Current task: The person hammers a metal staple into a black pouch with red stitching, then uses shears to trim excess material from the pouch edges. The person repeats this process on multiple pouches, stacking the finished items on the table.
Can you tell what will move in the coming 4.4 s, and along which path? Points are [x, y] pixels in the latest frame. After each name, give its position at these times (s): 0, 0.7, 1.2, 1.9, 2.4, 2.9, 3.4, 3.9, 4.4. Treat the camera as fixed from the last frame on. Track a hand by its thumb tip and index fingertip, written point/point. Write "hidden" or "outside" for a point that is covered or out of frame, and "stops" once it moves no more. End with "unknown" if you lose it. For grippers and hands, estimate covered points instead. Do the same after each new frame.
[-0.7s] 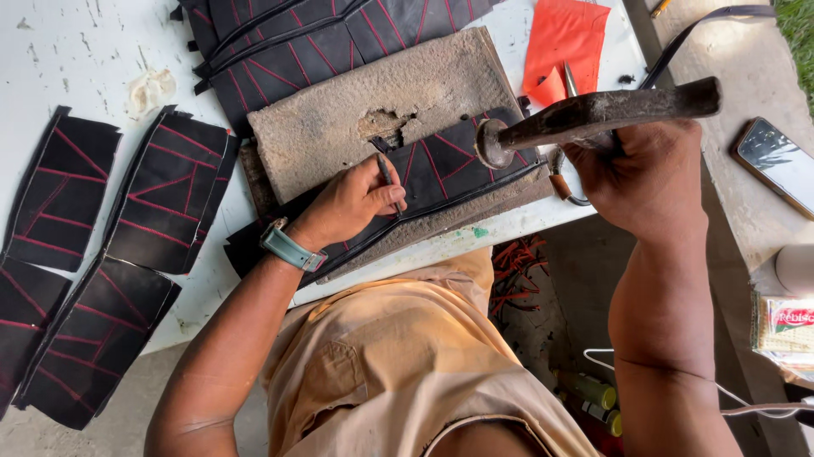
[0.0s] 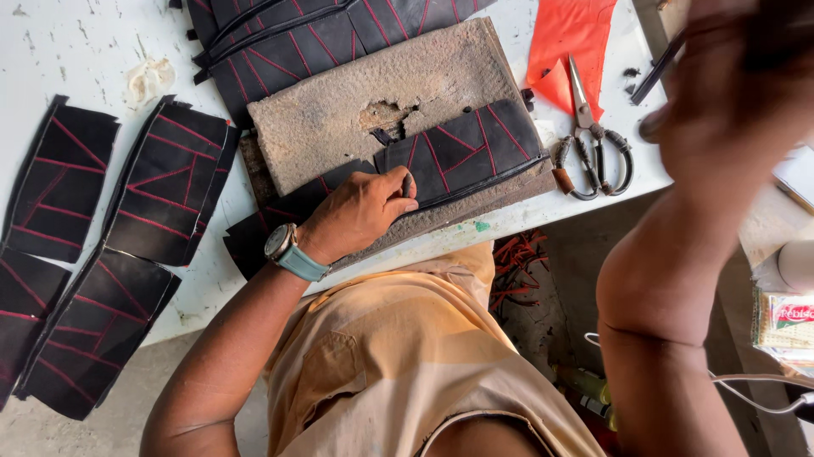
metal hammer: [763, 44] [523, 104] [619, 67] [517, 98] [601, 78] [599, 107] [540, 132] [505, 138] [527, 121]
small metal punch: [408, 187] [386, 175] [377, 179] [397, 203] [426, 174] [378, 141] [336, 156] [333, 196] [336, 210]
black pouch with red stitching: [413, 175] [405, 181] [399, 181] [398, 186] [433, 153] [454, 152] [445, 157] [436, 157] [433, 155]
left hand: [414, 206]/[402, 195] [404, 193]/[388, 188] [391, 193]/[384, 195] [402, 212]/[392, 203] [438, 185]/[430, 177] [393, 160]/[383, 168] [353, 164]/[347, 169] [349, 206]/[344, 207] [350, 227]/[338, 218]
right hand: [566, 103]/[578, 112] [509, 124]/[509, 116] [579, 90]/[564, 87] [515, 122]/[533, 119] [575, 128]/[599, 131] [573, 138]/[599, 134] [526, 148]/[539, 133] [506, 150]/[511, 138] [521, 136]/[530, 129]

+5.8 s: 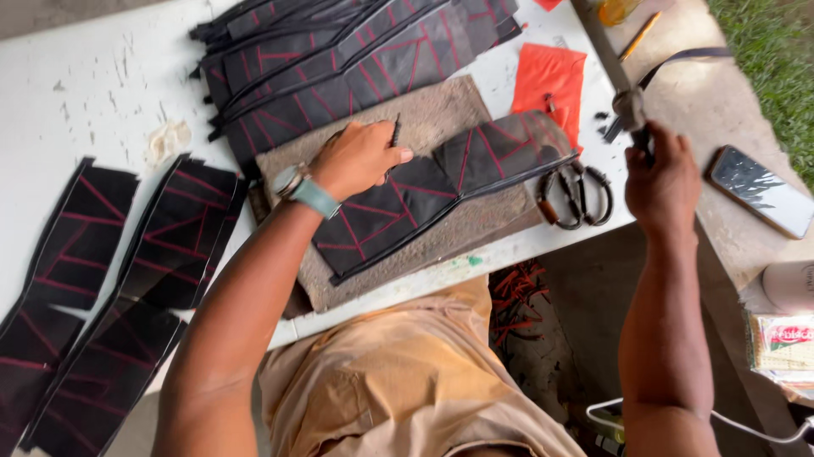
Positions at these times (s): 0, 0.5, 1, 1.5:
metal hammer: [642, 137] [625, 184] [676, 189] [676, 189]
small metal punch: [394, 135] [491, 99] hidden hidden
black pouch with red stitching: [445, 182] [445, 182] [462, 182] [381, 175]
left hand: [404, 153]/[381, 155] [492, 117]/[480, 114] [504, 159]/[481, 94] [392, 120]/[380, 83]
right hand: [632, 151]/[646, 128] [601, 186]/[609, 158] [594, 103]/[589, 96] [552, 107]/[552, 95]

